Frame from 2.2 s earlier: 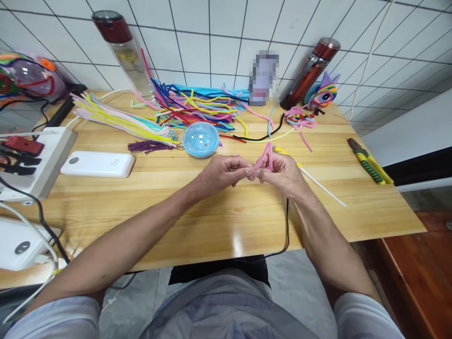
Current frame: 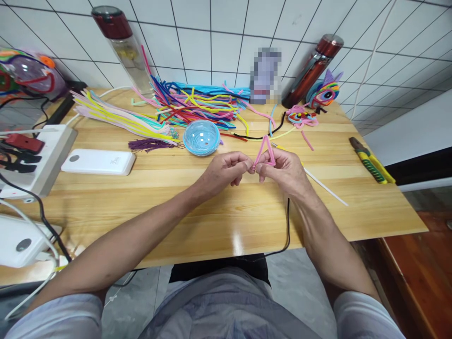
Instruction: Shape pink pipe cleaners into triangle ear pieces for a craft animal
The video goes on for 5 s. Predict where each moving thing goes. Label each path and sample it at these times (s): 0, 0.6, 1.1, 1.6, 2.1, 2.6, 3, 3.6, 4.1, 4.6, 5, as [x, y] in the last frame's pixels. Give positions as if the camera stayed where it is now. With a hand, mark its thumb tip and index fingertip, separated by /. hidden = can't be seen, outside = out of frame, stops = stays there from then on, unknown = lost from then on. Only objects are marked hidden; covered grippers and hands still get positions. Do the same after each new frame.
pink pipe cleaner triangle outline: [265, 154] [261, 153] [261, 156] [267, 150] [269, 163] [266, 165] [266, 164] [254, 145] [255, 145] [258, 144] [260, 144]
left hand: [253, 166]/[250, 171] [254, 168]/[248, 170] [252, 171]/[248, 172] [261, 172]/[253, 163] [256, 170]/[251, 171] [254, 171]/[248, 170] [255, 169]/[249, 169] [246, 152]/[238, 157] [249, 152]/[240, 158] [252, 158]/[243, 148] [253, 152]/[244, 151]
right hand: [254, 168]/[258, 169] [251, 168]/[254, 165] [254, 170]/[254, 169] [255, 164]/[256, 163] [255, 161]/[259, 162] [253, 160]/[259, 163] [252, 160]/[258, 164] [262, 159]/[271, 147] [264, 159]/[265, 162] stops

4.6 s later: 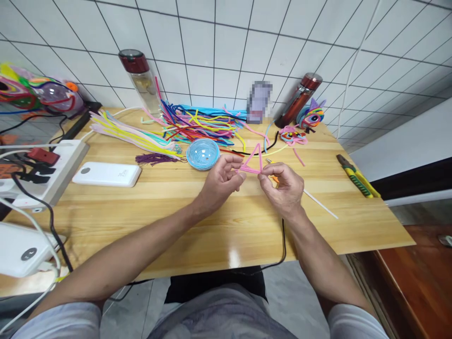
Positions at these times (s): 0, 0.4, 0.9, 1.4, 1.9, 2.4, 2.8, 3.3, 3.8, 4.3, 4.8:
pink pipe cleaner triangle outline: [254, 162] [255, 163] [253, 161] [254, 170] [255, 182] [252, 182] [254, 181] [253, 179] [255, 179] [252, 168] [233, 177]
left hand: [248, 174]/[240, 165] [248, 169]/[241, 168] [245, 163]/[240, 171] [247, 172]/[244, 182] [248, 184]/[248, 192] [254, 187]/[251, 191] [258, 189]/[252, 194] [250, 183]/[248, 186] [249, 179]/[247, 187] [244, 174]/[244, 178] [225, 183]/[227, 188]
right hand: [260, 175]/[261, 178] [259, 175]/[260, 177] [260, 176]/[260, 178] [265, 168]/[266, 162] [262, 169]/[263, 175] [262, 168]/[263, 176] [261, 165]/[262, 175] [262, 166]/[261, 174] [264, 164]/[263, 171] [287, 150]/[280, 152] [244, 129]/[244, 132]

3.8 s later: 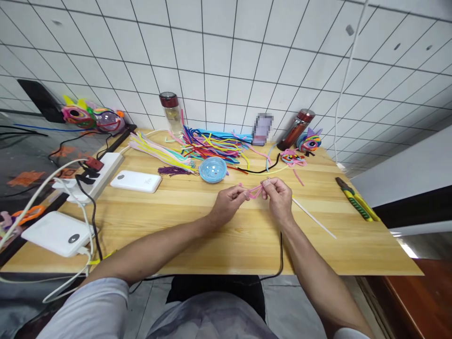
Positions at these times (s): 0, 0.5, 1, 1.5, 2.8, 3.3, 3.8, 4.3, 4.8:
pink pipe cleaner triangle outline: [255, 192] [253, 182] [237, 189] [238, 190] stops
left hand: [250, 192]/[249, 199] [245, 186]/[246, 190] [229, 194]/[231, 199] [229, 195]/[232, 200] [229, 193]/[230, 199] [230, 193]/[231, 199] stops
right hand: [263, 180]/[262, 186] [281, 169]/[277, 171] [248, 151]/[248, 152] [236, 155]/[234, 155] [268, 142]/[266, 143] [241, 152]/[240, 149] [231, 153]/[231, 155] [231, 152]/[233, 156] [226, 154]/[229, 155]

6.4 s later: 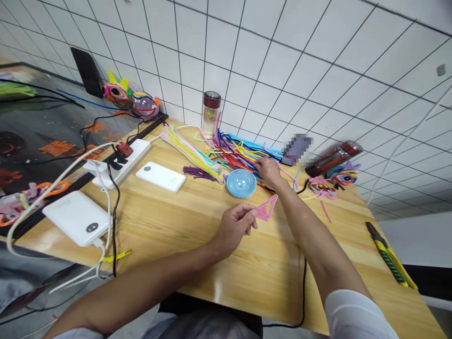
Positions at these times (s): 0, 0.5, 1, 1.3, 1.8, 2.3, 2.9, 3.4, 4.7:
pink pipe cleaner triangle outline: [267, 209] [253, 135] [254, 151] [254, 154] [250, 147] [259, 117] [289, 196] [288, 209] [289, 205]
long pink pipe cleaner: hidden hidden hidden [266, 159] [325, 189] outside [402, 211] [348, 269] [356, 295]
left hand: [261, 211]/[257, 216] [252, 140]/[246, 142] [250, 154]/[249, 152] [250, 154]/[248, 152] [249, 147]/[244, 147] [254, 126]/[251, 127] [286, 202]/[276, 202] [283, 215]/[278, 214] [285, 216]/[281, 217]
right hand: [257, 165]/[255, 166] [257, 163]/[255, 164] [261, 164]/[260, 167] [283, 170]/[283, 172] [367, 208]/[366, 212] [378, 222]/[373, 225] [324, 216]/[319, 208] [291, 220]/[288, 218] [291, 219]/[287, 219]

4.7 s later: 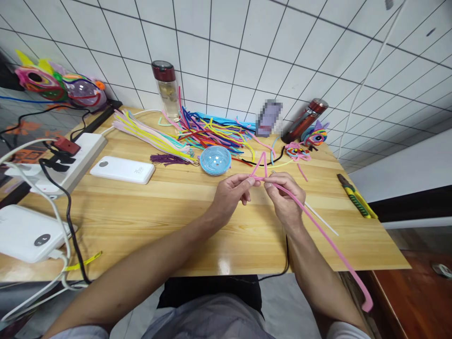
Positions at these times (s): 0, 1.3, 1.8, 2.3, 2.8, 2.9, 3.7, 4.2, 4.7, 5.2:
pink pipe cleaner triangle outline: [261, 169] [233, 177] stops
long pink pipe cleaner: [323, 231] [256, 235] stops
yellow hot glue gun: [283, 191] [283, 191] [284, 189] [269, 184] [246, 191] stops
left hand: [257, 179]/[256, 182] [228, 184]/[228, 188] [228, 186]/[229, 189] [225, 186]/[228, 189] [223, 183]/[225, 188] [224, 183]/[226, 188] [224, 185]/[230, 187] stops
right hand: [265, 181]/[262, 183] [291, 191]/[295, 197] [285, 194]/[290, 200] [279, 197]/[276, 187] [253, 200]/[250, 199] [251, 202]/[248, 201] [247, 202]/[248, 202] [247, 202]/[249, 203] stops

